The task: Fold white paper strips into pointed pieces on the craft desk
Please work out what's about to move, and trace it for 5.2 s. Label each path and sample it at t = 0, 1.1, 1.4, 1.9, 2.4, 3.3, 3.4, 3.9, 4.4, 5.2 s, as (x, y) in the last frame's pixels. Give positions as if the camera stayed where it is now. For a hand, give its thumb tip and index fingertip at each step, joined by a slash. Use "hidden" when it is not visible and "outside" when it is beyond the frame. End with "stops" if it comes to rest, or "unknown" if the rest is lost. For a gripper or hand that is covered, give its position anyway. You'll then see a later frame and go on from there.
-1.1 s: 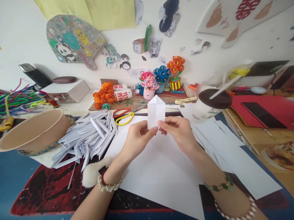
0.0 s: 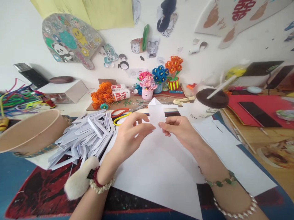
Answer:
left hand: (150, 130)/(155, 130) (161, 129)/(158, 135) (160, 128)/(157, 136) (158, 126)/(156, 135) (158, 126)/(156, 135) (158, 126)/(157, 134) (158, 126)/(156, 135) (155, 125)/(153, 136) (151, 131)/(156, 129) (155, 122)/(153, 126)
right hand: (158, 124)/(163, 131) (157, 124)/(160, 130) (157, 125)/(160, 130) (158, 125)/(158, 131) (159, 124)/(160, 132) (157, 127)/(156, 131) (156, 127)/(153, 130) (158, 124)/(162, 132) (159, 125)/(165, 133) (156, 124)/(154, 126)

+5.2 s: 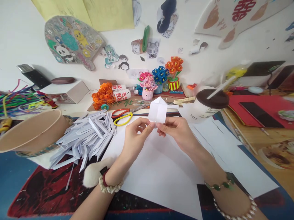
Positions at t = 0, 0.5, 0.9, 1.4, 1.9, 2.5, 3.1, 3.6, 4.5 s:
left hand: (155, 123)/(154, 126) (155, 124)/(153, 128) (156, 125)/(154, 128) (156, 125)/(153, 131) (153, 122)/(153, 129) (158, 125)/(159, 131) (159, 126)/(158, 131) (160, 127)/(159, 133) (155, 124)/(155, 135)
right hand: (156, 124)/(154, 126) (156, 125)/(153, 125) (156, 125)/(157, 128) (155, 126)/(154, 128) (156, 126)/(156, 129) (158, 124)/(158, 126) (159, 123)/(160, 127) (160, 123)/(160, 127) (158, 125)/(158, 127)

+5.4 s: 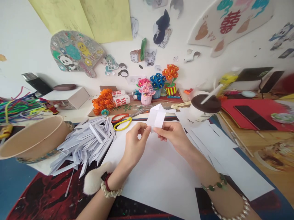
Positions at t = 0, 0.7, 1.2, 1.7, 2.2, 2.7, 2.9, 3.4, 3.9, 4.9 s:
folded white paper piece: (156, 117) (154, 131) (152, 137) (154, 141) (154, 142) (154, 143) stops
left hand: (150, 128)/(150, 132) (149, 132)/(146, 133) (145, 133)/(144, 138) (146, 139)/(147, 138) (147, 138)/(149, 138) (147, 137)/(150, 139) (146, 138)/(150, 140) (147, 140)/(151, 140) (147, 140)/(151, 136) (148, 142)/(150, 141)
right hand: (154, 128)/(155, 133) (157, 126)/(161, 132) (156, 136)/(159, 138) (159, 137)/(159, 138) (162, 137)/(158, 137) (162, 139)/(158, 139) (162, 137)/(159, 140) (162, 138)/(157, 141) (163, 138)/(155, 139) (160, 140)/(159, 143)

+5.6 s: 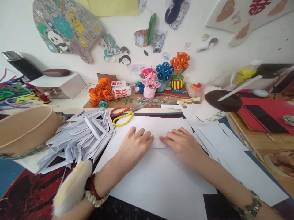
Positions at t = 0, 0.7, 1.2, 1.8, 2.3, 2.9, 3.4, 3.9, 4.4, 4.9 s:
folded white paper piece: (157, 143) (157, 143) (154, 143) (154, 142) (157, 142) (162, 141) (162, 142) (168, 146) (172, 142) (170, 138)
left hand: (147, 141)/(150, 141) (144, 139)/(155, 139) (144, 136)/(150, 140) (142, 136)/(153, 137) (146, 139)/(152, 143) (158, 140)/(157, 139) (164, 136)/(161, 141) (170, 137)/(166, 142) (171, 135)/(163, 138) (166, 138)/(161, 140)
right hand: (170, 138)/(161, 140) (175, 142)/(160, 141) (174, 142)/(158, 139) (172, 143)/(158, 143) (173, 141)/(161, 143) (167, 136)/(162, 134) (170, 133)/(172, 144) (171, 135)/(171, 140) (169, 140)/(170, 144) (170, 141)/(171, 145)

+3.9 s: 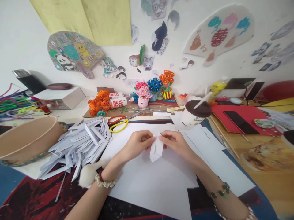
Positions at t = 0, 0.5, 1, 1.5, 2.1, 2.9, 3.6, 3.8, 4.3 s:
folded white paper piece: (157, 147) (159, 144) (158, 140) (155, 140) (150, 143) (151, 146) stops
left hand: (158, 139)/(155, 144) (158, 137)/(153, 140) (155, 140)/(152, 143) (149, 135)/(148, 142) (146, 140)/(145, 145) (145, 146)/(145, 145) (144, 144)/(148, 144) stops
right hand: (159, 137)/(160, 143) (157, 141)/(159, 145) (158, 143)/(159, 146) (156, 143)/(152, 136) (152, 145)/(150, 139) (157, 145)/(154, 143) (160, 143)/(155, 145) stops

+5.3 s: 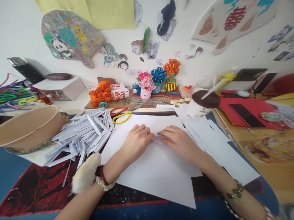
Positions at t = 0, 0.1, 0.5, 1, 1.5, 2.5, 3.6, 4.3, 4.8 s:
left hand: (152, 140)/(153, 138) (152, 140)/(153, 137) (152, 140)/(153, 140) (151, 140)/(151, 140) (149, 140)/(151, 139) (150, 145)/(149, 149) (150, 139)/(153, 137) (147, 138)/(150, 138) (147, 142)/(146, 145)
right hand: (160, 138)/(157, 140) (160, 140)/(156, 139) (160, 140)/(155, 142) (161, 141)/(159, 144) (162, 141)/(159, 143) (165, 144)/(162, 148) (161, 140)/(158, 139) (164, 140)/(159, 141) (166, 144)/(163, 147)

